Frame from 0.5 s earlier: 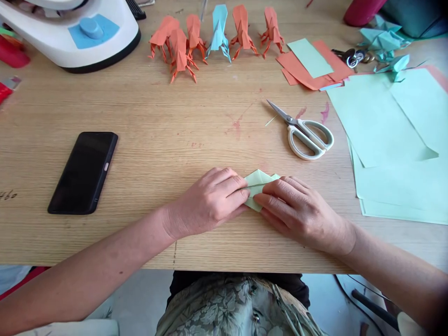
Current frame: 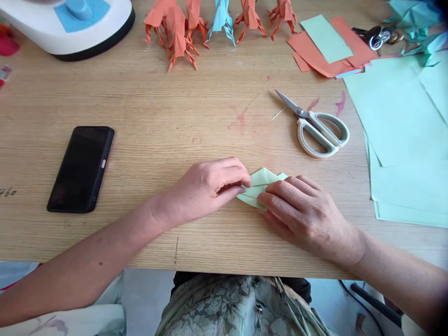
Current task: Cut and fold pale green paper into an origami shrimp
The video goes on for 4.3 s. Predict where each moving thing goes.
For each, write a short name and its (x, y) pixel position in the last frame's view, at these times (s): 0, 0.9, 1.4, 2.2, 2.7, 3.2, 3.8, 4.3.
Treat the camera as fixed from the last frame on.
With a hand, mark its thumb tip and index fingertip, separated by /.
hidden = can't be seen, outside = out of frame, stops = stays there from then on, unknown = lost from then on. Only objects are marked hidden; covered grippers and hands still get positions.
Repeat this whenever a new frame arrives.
left hand: (241, 185)/(249, 191) (234, 181)/(248, 194) (235, 189)/(246, 194) (236, 185)/(244, 196) (240, 185)/(251, 200) (235, 183)/(257, 198) (239, 185)/(257, 197) (228, 175)/(236, 183)
right hand: (267, 203)/(264, 207) (265, 195)/(265, 198) (264, 194)/(260, 196) (265, 194)/(257, 197) (273, 191)/(261, 196) (287, 207)/(269, 206) (278, 209)/(267, 206) (281, 213)/(267, 207)

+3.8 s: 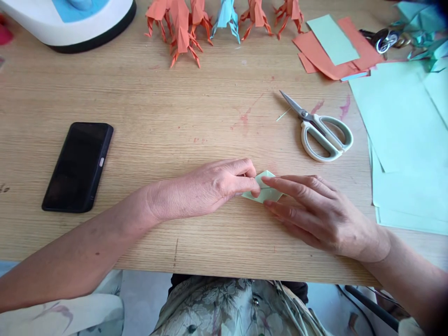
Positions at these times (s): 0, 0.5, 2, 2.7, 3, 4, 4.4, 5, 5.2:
left hand: (241, 188)/(259, 200) (231, 177)/(239, 186) (237, 237)/(245, 194) (250, 257)/(247, 192) (250, 259)/(248, 195) (255, 258)/(250, 194) (268, 260)/(259, 191) (272, 251)/(259, 189) (269, 245)/(257, 193)
right hand: (281, 212)/(269, 209) (283, 217)/(269, 210) (285, 219)/(268, 209) (269, 221)/(251, 199) (269, 221)/(254, 199) (275, 245)/(264, 199) (292, 234)/(285, 187) (272, 228)/(265, 186) (279, 229)/(274, 191)

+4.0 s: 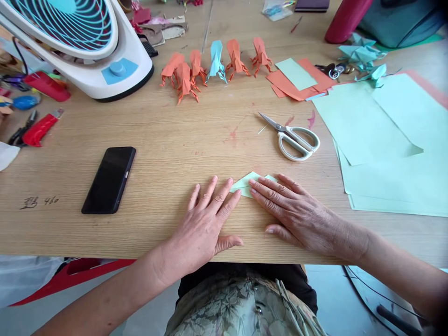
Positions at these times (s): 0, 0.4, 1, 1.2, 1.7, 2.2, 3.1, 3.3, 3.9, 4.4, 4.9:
pale green folded origami paper: (249, 184) (256, 184) (250, 179) (251, 182) (238, 181) (235, 175) (236, 173) (239, 163) stops
left hand: (248, 243)/(241, 191) (259, 244)/(249, 188) (263, 237)/(248, 186) (260, 233)/(248, 189) (242, 210)/(242, 200) (244, 214)/(247, 199) (244, 229)/(249, 204) (236, 219)/(244, 200) unknown
right hand: (264, 231)/(250, 191) (275, 217)/(263, 178) (261, 217)/(251, 182) (267, 217)/(259, 185) (261, 202)/(251, 172) (244, 211)/(236, 189) (244, 219)/(235, 185) (245, 206)/(239, 173) stops

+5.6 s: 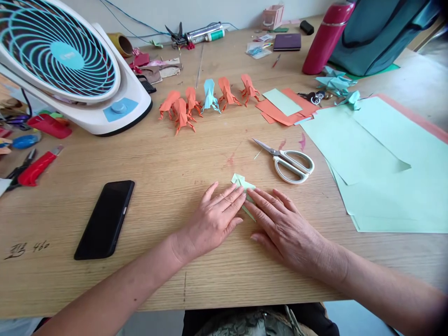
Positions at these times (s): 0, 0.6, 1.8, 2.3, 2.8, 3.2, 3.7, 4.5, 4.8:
left hand: (240, 217)/(247, 197) (241, 219)/(251, 197) (245, 236)/(253, 201) (242, 247)/(258, 208) (242, 249)/(260, 213) (243, 251)/(259, 213) (251, 261)/(257, 212) (249, 251)/(258, 212) (248, 246)/(258, 211)
right hand: (253, 233)/(242, 202) (255, 229)/(246, 204) (265, 218)/(256, 215) (270, 222)/(255, 219) (268, 233)/(261, 233) (271, 227)/(263, 222) (271, 216)/(269, 221) (259, 197)/(254, 190) (249, 193)/(253, 189)

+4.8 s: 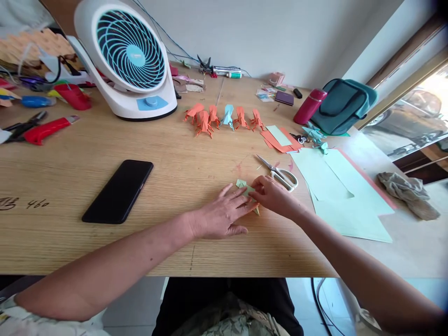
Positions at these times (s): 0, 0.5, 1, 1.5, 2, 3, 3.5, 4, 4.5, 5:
pale green folded origami paper: (248, 194) (242, 180) (236, 183) (235, 182) (233, 182) (245, 170) (241, 171) (242, 170) (243, 171) (247, 184)
left hand: (247, 232)/(258, 206) (235, 186)/(232, 170) (236, 187)/(228, 193) (237, 185)/(227, 191) (238, 187)/(229, 190) (251, 171)/(242, 177) (247, 170)/(238, 177) (249, 169)/(239, 177) (250, 170)/(240, 178) (254, 186)/(249, 190)
right hand: (250, 193)/(254, 191) (245, 177)/(248, 178) (241, 184)/(244, 187) (233, 195)/(243, 204) (231, 197)/(244, 206) (240, 190)/(242, 203) (237, 194)/(241, 208) (237, 193)/(244, 209) (254, 177)/(252, 195) (255, 177)/(255, 178)

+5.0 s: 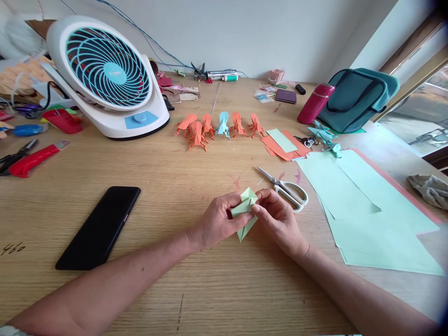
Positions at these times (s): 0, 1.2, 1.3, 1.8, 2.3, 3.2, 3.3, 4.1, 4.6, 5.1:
pale green folded origami paper: (245, 212) (240, 198) (238, 197) (242, 194) (243, 192) (243, 196) (243, 196) (253, 213) (260, 215) (254, 213)
left hand: (254, 214)/(249, 217) (247, 197)/(238, 202) (247, 196)/(238, 201) (247, 196)/(239, 204) (247, 195)/(239, 203) (247, 196)/(236, 206) (245, 195)/(237, 205) (246, 214)/(261, 193) (245, 214)/(264, 205) (241, 208)/(257, 200)
right hand: (253, 206)/(255, 204) (246, 210)/(248, 217) (237, 223)/(243, 227) (237, 219)/(242, 230) (238, 219)/(250, 232) (251, 206)/(258, 204) (252, 204)/(257, 201) (260, 202)/(255, 203) (261, 199)/(254, 201) (267, 207)/(251, 185)

